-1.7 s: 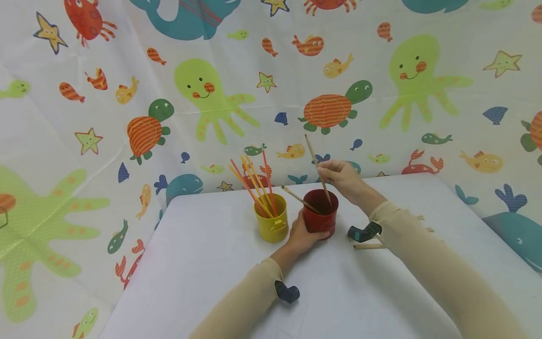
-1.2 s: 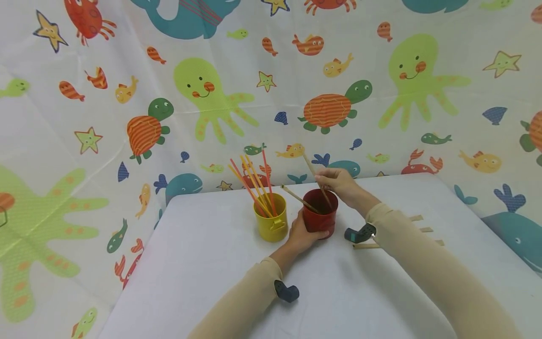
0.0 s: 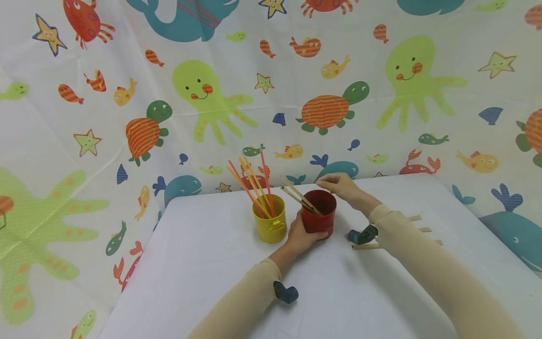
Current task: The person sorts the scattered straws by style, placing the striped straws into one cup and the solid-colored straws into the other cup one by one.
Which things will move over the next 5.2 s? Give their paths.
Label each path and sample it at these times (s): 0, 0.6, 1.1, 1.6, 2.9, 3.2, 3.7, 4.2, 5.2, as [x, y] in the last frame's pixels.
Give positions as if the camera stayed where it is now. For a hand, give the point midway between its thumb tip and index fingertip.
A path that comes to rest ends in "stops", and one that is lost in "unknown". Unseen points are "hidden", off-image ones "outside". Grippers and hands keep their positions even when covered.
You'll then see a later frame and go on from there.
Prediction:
tan paper-wrapped straw: [386, 225] [386, 225] [386, 225] [386, 225] [381, 228] [382, 227] [380, 213] [371, 190] [334, 147]
right hand: [313, 184] [330, 187] [351, 198] [368, 218] [376, 230] [376, 230] [375, 215] [361, 188] [329, 151]

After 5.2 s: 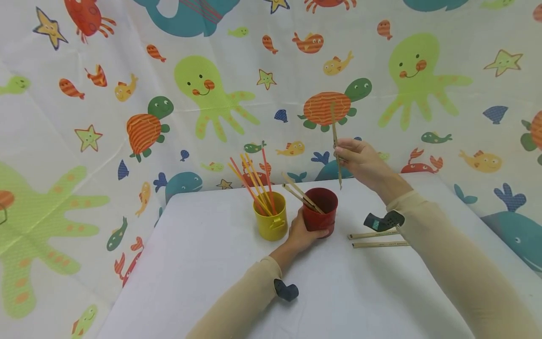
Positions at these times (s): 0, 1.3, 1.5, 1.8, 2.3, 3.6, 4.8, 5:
tan paper-wrapped straw: [336, 145] [315, 178] [314, 181] [310, 185] [303, 191] stops
right hand: [331, 148] [309, 180] [308, 183] [309, 186] [320, 180] [379, 233] [378, 235] [378, 230]

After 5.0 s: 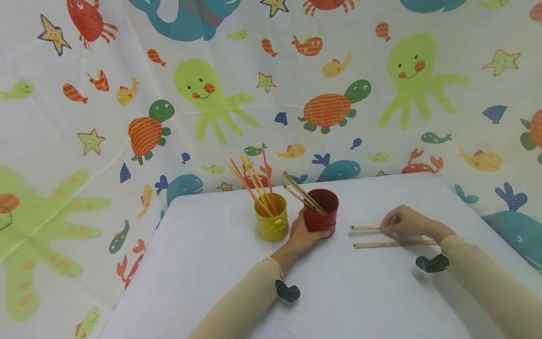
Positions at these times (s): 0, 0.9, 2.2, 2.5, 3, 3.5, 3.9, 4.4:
tan paper-wrapped straw: [390, 228] [371, 174] [332, 151] [326, 163] [317, 180] [312, 183] [309, 187] [308, 188]
right hand: [379, 230] [364, 176] [328, 154] [322, 160] [310, 179] [309, 184] [307, 188] [323, 184]

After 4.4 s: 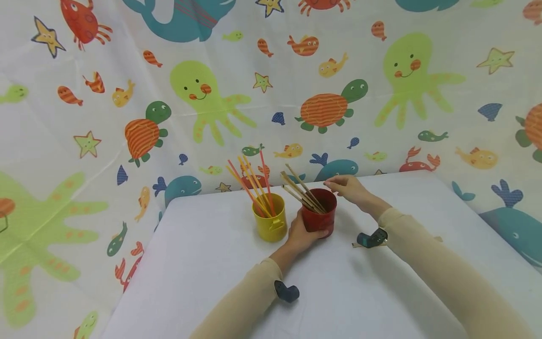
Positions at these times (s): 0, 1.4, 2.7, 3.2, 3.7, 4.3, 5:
tan paper-wrapped straw: [397, 242] [397, 243] [392, 231] [381, 209] [369, 191] [355, 169] [333, 156]
right hand: [321, 184] [379, 241] [385, 236] [377, 212] [363, 191] [348, 167] [328, 158]

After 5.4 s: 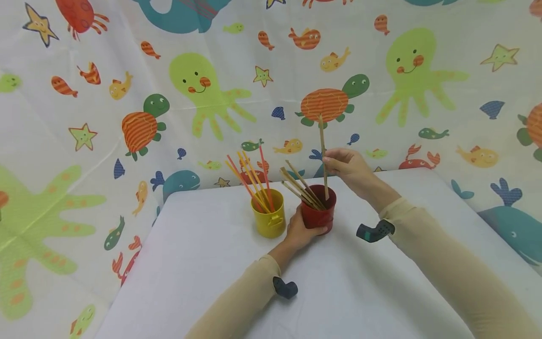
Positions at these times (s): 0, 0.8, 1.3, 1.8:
tan paper-wrapped straw: [324, 158] [313, 178] [308, 184] [306, 185]
right hand: [319, 160] [310, 184] [308, 192] [306, 199]

